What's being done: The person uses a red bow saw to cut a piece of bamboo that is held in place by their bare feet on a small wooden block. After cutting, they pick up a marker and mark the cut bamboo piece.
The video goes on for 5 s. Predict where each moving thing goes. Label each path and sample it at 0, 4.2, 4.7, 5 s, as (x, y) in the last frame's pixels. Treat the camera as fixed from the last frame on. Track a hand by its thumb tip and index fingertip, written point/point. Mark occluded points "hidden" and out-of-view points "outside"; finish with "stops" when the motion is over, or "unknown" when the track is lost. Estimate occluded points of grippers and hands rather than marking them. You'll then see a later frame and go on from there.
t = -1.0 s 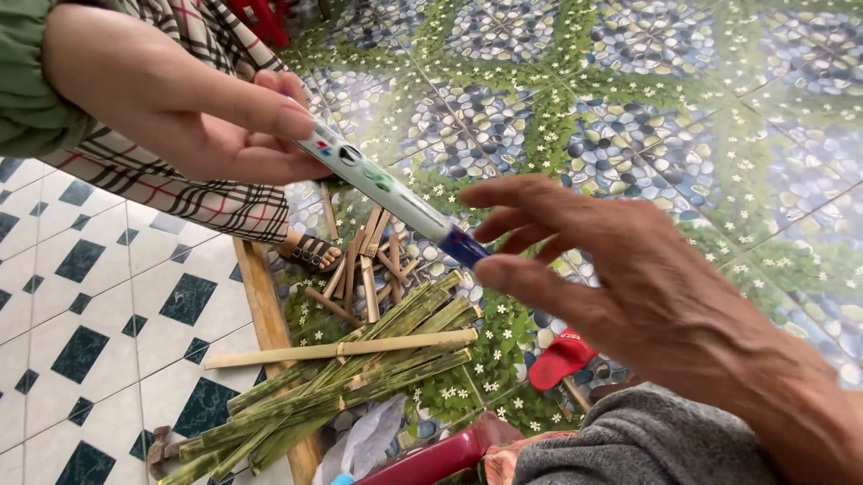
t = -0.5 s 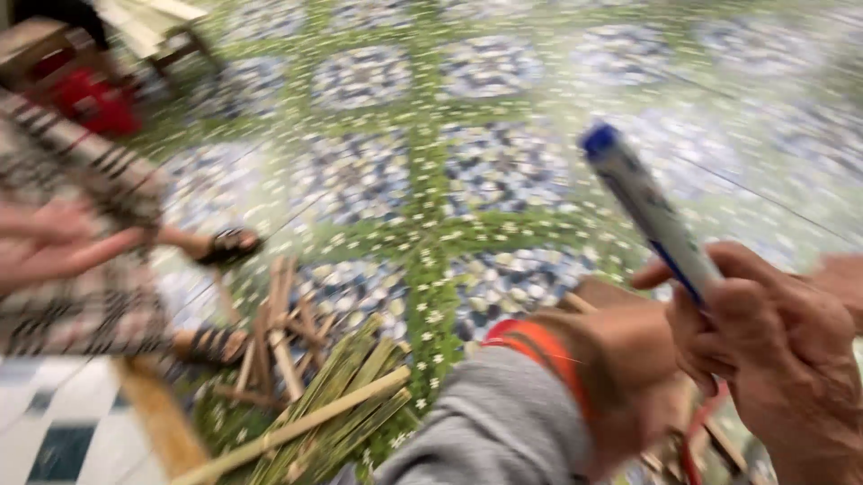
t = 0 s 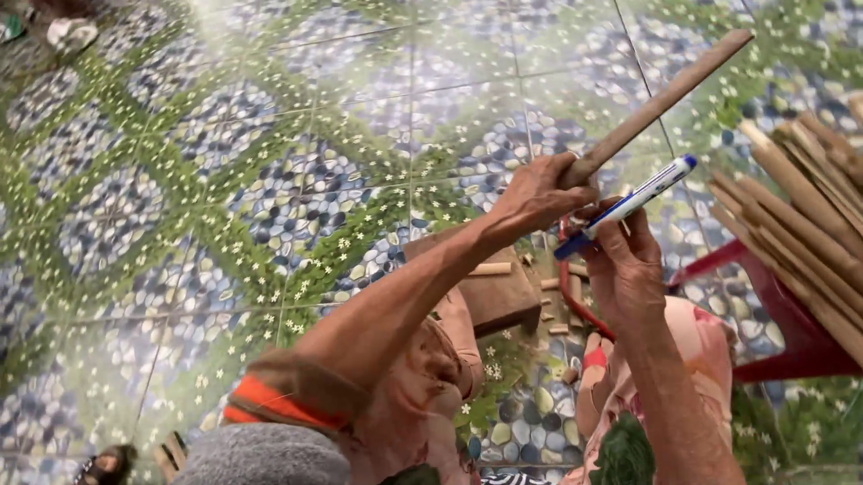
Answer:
long bamboo stick: (647, 115) (537, 234) (544, 242) (550, 248)
left hand: (593, 189)/(579, 183) (524, 255)/(533, 240) (520, 256)/(530, 241) (527, 260)/(536, 249)

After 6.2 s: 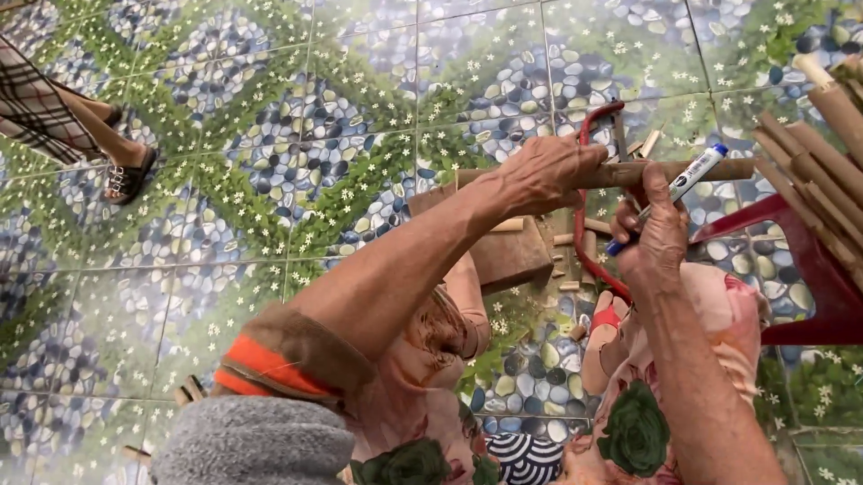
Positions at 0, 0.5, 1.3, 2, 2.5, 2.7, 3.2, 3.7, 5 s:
white and blue marker: (669, 197) (700, 188) (667, 174) (679, 181) (662, 176) (667, 172) (604, 192) (614, 192) (586, 224)
long bamboo stick: (607, 175) (658, 178) (632, 174) (621, 185) (605, 174) (575, 163) (534, 101) (526, 103) (539, 78)
shorter bamboo piece: (502, 225) (467, 227) (530, 174) (536, 192) (529, 198) (485, 218) (537, 128) (533, 140) (542, 135)
left hand: (577, 200)/(592, 163) (504, 207)/(493, 198) (559, 156)/(560, 154) (583, 164)/(580, 168) (599, 181)/(591, 169) (594, 180)/(611, 157) (547, 4)/(540, 12) (529, 8)/(516, 26) (554, 37)/(546, 53)
right hand: (660, 170)/(645, 174) (668, 165)/(668, 167) (633, 153)/(627, 168) (657, 160)/(640, 175) (639, 157)/(625, 175) (647, 150)/(625, 145) (551, 213)/(559, 172) (567, 205)/(560, 173) (535, 231)/(563, 195)

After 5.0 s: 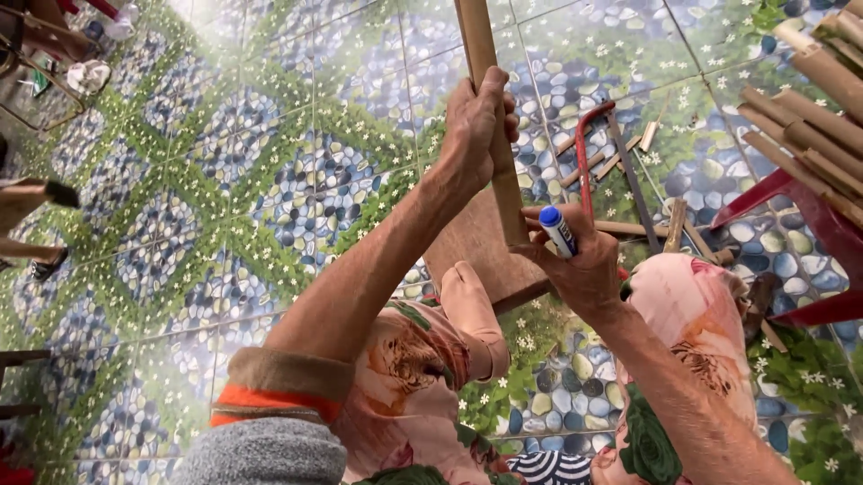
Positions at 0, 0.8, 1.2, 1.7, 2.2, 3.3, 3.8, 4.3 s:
white and blue marker: (560, 234) (659, 177) (623, 180) (616, 201) (598, 236) (620, 197) (591, 245) (576, 251)
long bamboo stick: (491, 108) (576, 157) (573, 181) (563, 201) (555, 232) (544, 176) (558, 241) (550, 252)
shorter bamboo piece: (500, 159) (528, 177) (535, 192) (523, 213) (523, 234) (504, 174) (527, 246) hidden
left hand: (499, 69)/(498, 82) (552, 175)/(538, 182) (544, 204)/(525, 205) (492, 171)/(495, 157) (485, 189)/(485, 179) (432, 183)/(435, 160) (444, 179)/(445, 147) (464, 181)/(465, 150)
right hand: (513, 248)/(533, 211) (615, 162)/(616, 147) (576, 167)/(582, 182) (575, 187)/(589, 200) (576, 219)/(584, 234) (602, 167)/(593, 178) (567, 233)/(582, 245) (549, 243)/(564, 251)

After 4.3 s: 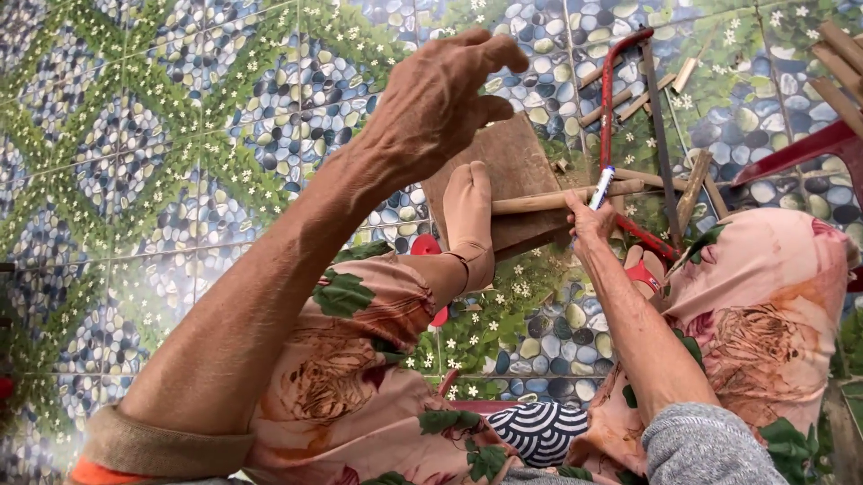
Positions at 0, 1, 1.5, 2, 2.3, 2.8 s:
long bamboo stick: (566, 199) (540, 335) outside stops
left hand: (510, 106)/(519, 62) outside unknown

